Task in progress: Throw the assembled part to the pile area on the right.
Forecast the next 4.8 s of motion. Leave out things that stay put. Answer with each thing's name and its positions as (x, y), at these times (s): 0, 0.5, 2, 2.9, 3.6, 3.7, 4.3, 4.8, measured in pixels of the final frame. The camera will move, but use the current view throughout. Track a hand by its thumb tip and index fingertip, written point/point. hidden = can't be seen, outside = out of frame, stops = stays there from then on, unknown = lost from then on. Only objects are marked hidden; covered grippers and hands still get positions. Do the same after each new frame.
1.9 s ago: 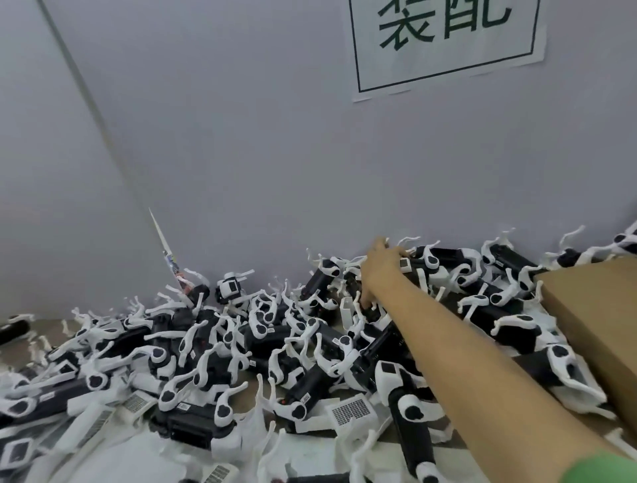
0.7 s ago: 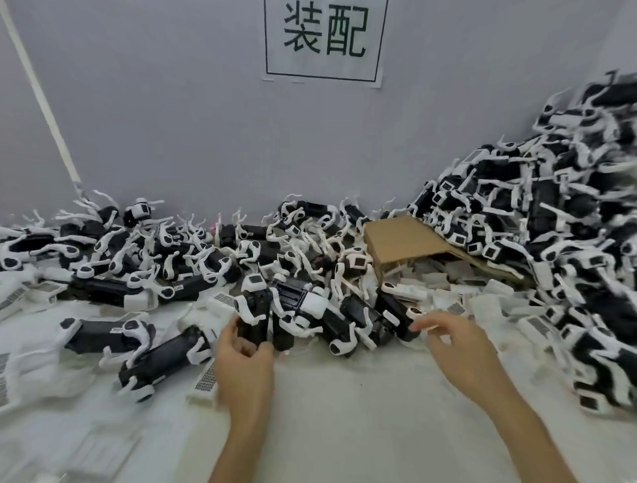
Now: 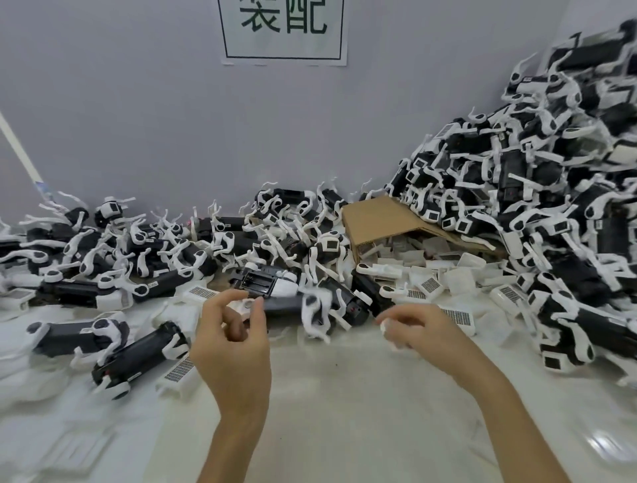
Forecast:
black and white robot dog body: (284, 307) (304, 377) (316, 315) (327, 319) (322, 317) (321, 319) (321, 327) (323, 329)
white cover with grid pattern: (391, 331) (377, 333) (342, 313) (335, 316) (326, 317) (325, 320) (327, 332) (327, 336)
left hand: (257, 298)/(251, 298) (265, 307)/(262, 309) (317, 305)/(314, 322) (320, 308)/(345, 317) (341, 336)/(341, 313) (343, 329)/(343, 313) (322, 311)/(339, 317) (325, 314)/(343, 312)
right hand: (385, 327)/(374, 328) (377, 308)/(375, 304) (343, 317)/(346, 289) (342, 314)/(333, 303) (331, 314)/(312, 322) (324, 318)/(310, 319) (315, 341)/(313, 320) (313, 341)/(310, 316)

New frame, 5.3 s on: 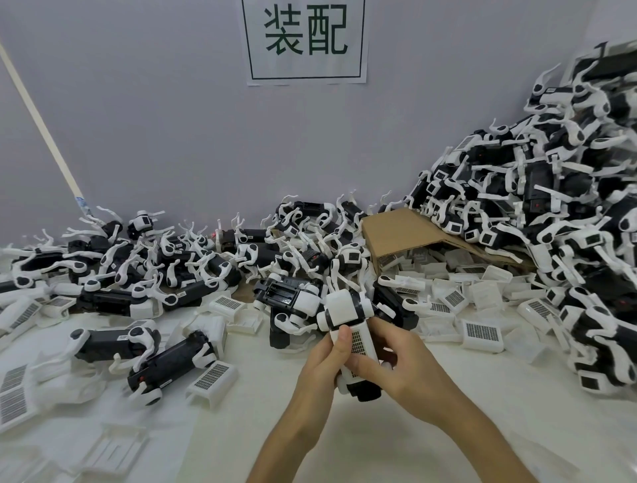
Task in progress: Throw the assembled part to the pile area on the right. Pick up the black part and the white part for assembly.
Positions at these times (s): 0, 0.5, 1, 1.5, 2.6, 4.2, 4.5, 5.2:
black and white robot dog body: (352, 342) (352, 342) (339, 345) (344, 347) (360, 358) outside hidden hidden
white cover with grid pattern: (355, 349) (356, 352) (342, 353) (346, 355) (359, 366) outside hidden hidden
black and white robot dog body: (349, 261) (349, 261) (349, 261) (349, 261) (349, 261) (349, 261) (349, 261) (365, 270)
left hand: (356, 325)/(370, 326) (377, 352)/(377, 348) (359, 326)/(366, 327) (357, 319)/(368, 327) (359, 321)/(377, 352) unknown
right hand: (344, 353)/(339, 332) (344, 376)/(342, 340) (337, 351)/(330, 335) (346, 342)/(343, 353) (356, 330)/(364, 320) (438, 130)/(431, 120) (356, 248)/(359, 227) (356, 289)/(357, 262)

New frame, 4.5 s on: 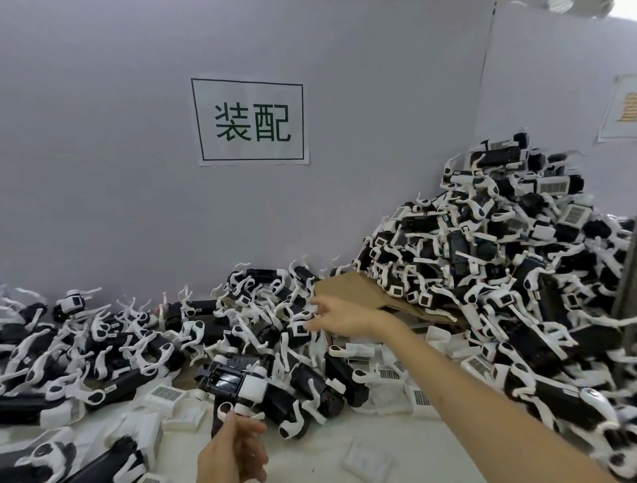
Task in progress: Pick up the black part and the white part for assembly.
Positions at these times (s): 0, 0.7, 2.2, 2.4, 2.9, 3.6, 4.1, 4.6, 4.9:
black and white robot dog body: (299, 337) (311, 345) (252, 408) (262, 411) (275, 417) (279, 417) (287, 421) (301, 430) (297, 428)
white cover with grid pattern: (367, 460) (367, 460) (367, 460) (358, 454) (348, 419) (352, 413) (338, 400) (318, 401) (313, 412)
left hand: (230, 408)/(262, 435) (243, 417)/(258, 411) (256, 410)/(271, 412) (271, 412)/(282, 412) (299, 433)/(299, 446) (289, 421)/(311, 428) (290, 421)/(315, 425) (306, 432)/(324, 426) (301, 426)/(326, 423)
right hand: (302, 323)/(306, 299) (304, 367)/(305, 336) outside/(330, 402) (335, 466)/(324, 409) (341, 396)/(328, 394) (345, 430)/(336, 398) (327, 436)/(331, 370) (320, 423)/(315, 387) (317, 428)/(316, 407)

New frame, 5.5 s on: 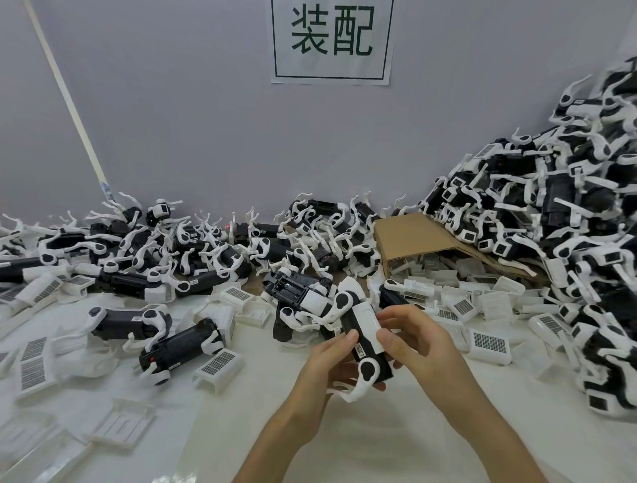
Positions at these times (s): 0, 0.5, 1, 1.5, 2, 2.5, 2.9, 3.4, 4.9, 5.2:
black and white robot dog body: (360, 334) (369, 332) (367, 330) (368, 329) (370, 339) (370, 340) (373, 333) (373, 333) (462, 198) (497, 186)
white cover with grid pattern: (368, 327) (374, 326) (370, 333) (370, 332) (372, 351) (372, 353) (373, 340) (373, 339) (464, 196) (489, 180)
left hand: (363, 330)/(386, 343) (353, 326)/(384, 342) (362, 330)/(380, 324) (362, 328)/(380, 319) (370, 330)/(380, 319) (367, 333)/(381, 328) (387, 364)/(383, 323) (389, 363)/(380, 320) (306, 310)/(341, 328) (324, 317)/(349, 342)
right hand: (381, 332)/(374, 320) (379, 335)/(365, 326) (365, 341)/(364, 318) (364, 344)/(368, 317) (376, 330)/(363, 322) (373, 329)/(367, 331) (361, 339)/(364, 319) (389, 315)/(391, 316) (476, 219)/(489, 217) (493, 196)/(512, 179)

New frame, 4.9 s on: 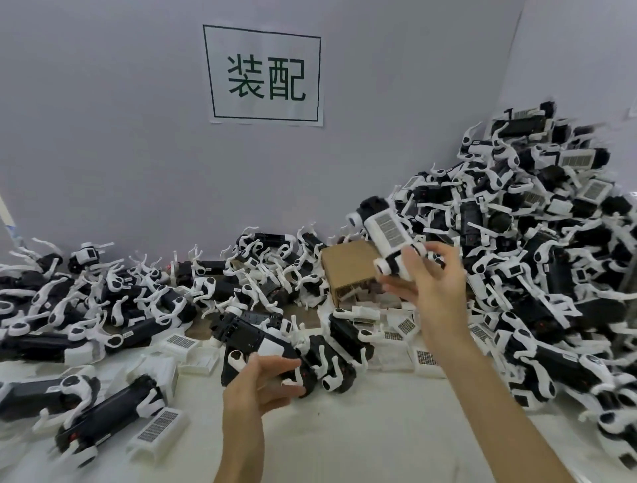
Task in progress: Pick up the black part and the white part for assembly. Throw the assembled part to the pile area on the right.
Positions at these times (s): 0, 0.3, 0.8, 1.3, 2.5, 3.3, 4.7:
black and white robot dog body: (386, 235) (419, 216) (402, 247) (409, 248) stops
white cover with grid pattern: (388, 232) (412, 211) (402, 243) (410, 246) stops
black and white robot dog body: (252, 339) (252, 339) (252, 339) (252, 339) (230, 357) (203, 357) (258, 364)
white cover with grid pattern: (394, 359) (394, 359) (394, 359) (394, 359) (415, 356) (326, 371) (315, 382)
left hand: (254, 353)/(292, 366) (273, 357)/(300, 380) (273, 363)/(298, 385) (263, 384)/(253, 336) (249, 396)/(242, 347) (236, 351)/(186, 341) (268, 342)/(236, 347)
right hand: (402, 250)/(414, 247) (419, 224)/(432, 208) (410, 267)/(423, 247) (387, 374)/(386, 329) (408, 336)/(387, 335) (315, 385)/(316, 349) (303, 397)/(316, 357)

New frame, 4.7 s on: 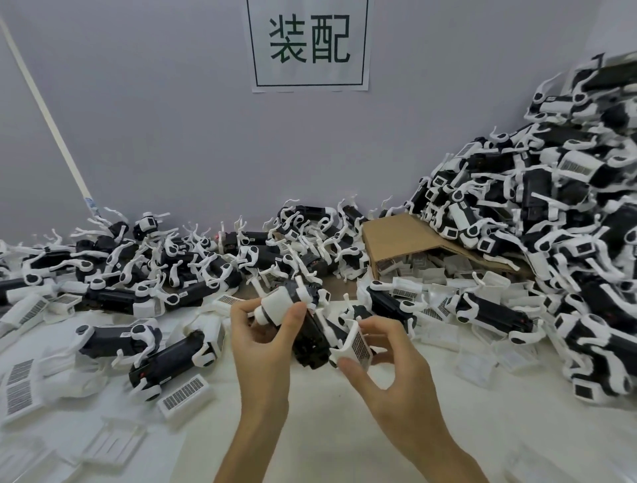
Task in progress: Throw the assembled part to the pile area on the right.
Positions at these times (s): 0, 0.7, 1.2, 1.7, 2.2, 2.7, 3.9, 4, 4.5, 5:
black and white robot dog body: (297, 325) (341, 325) (350, 326) (344, 328) (343, 334) (346, 336) (351, 327) (367, 321) (372, 332) (350, 363)
white cover with grid pattern: (352, 348) (356, 335) (360, 332) (351, 333) (348, 339) (351, 343) (355, 332) (369, 326) (373, 333) (351, 357)
left hand: (307, 306)/(276, 308) (330, 324)/(328, 307) (344, 332)/(335, 307) (337, 322)/(338, 307) (338, 321)/(338, 303) (344, 327)/(337, 310) (358, 338)/(336, 305) (369, 349)/(339, 301) (378, 362)/(364, 315) (323, 328)/(342, 339)
right hand: (340, 361)/(354, 324) (348, 358)/(358, 324) (348, 357)/(363, 318) (356, 348)/(366, 310) (349, 354)/(354, 323) (354, 355)/(354, 327) (365, 338)/(364, 315) (374, 328)/(383, 304) (383, 327)/(385, 308) (385, 324)/(363, 323)

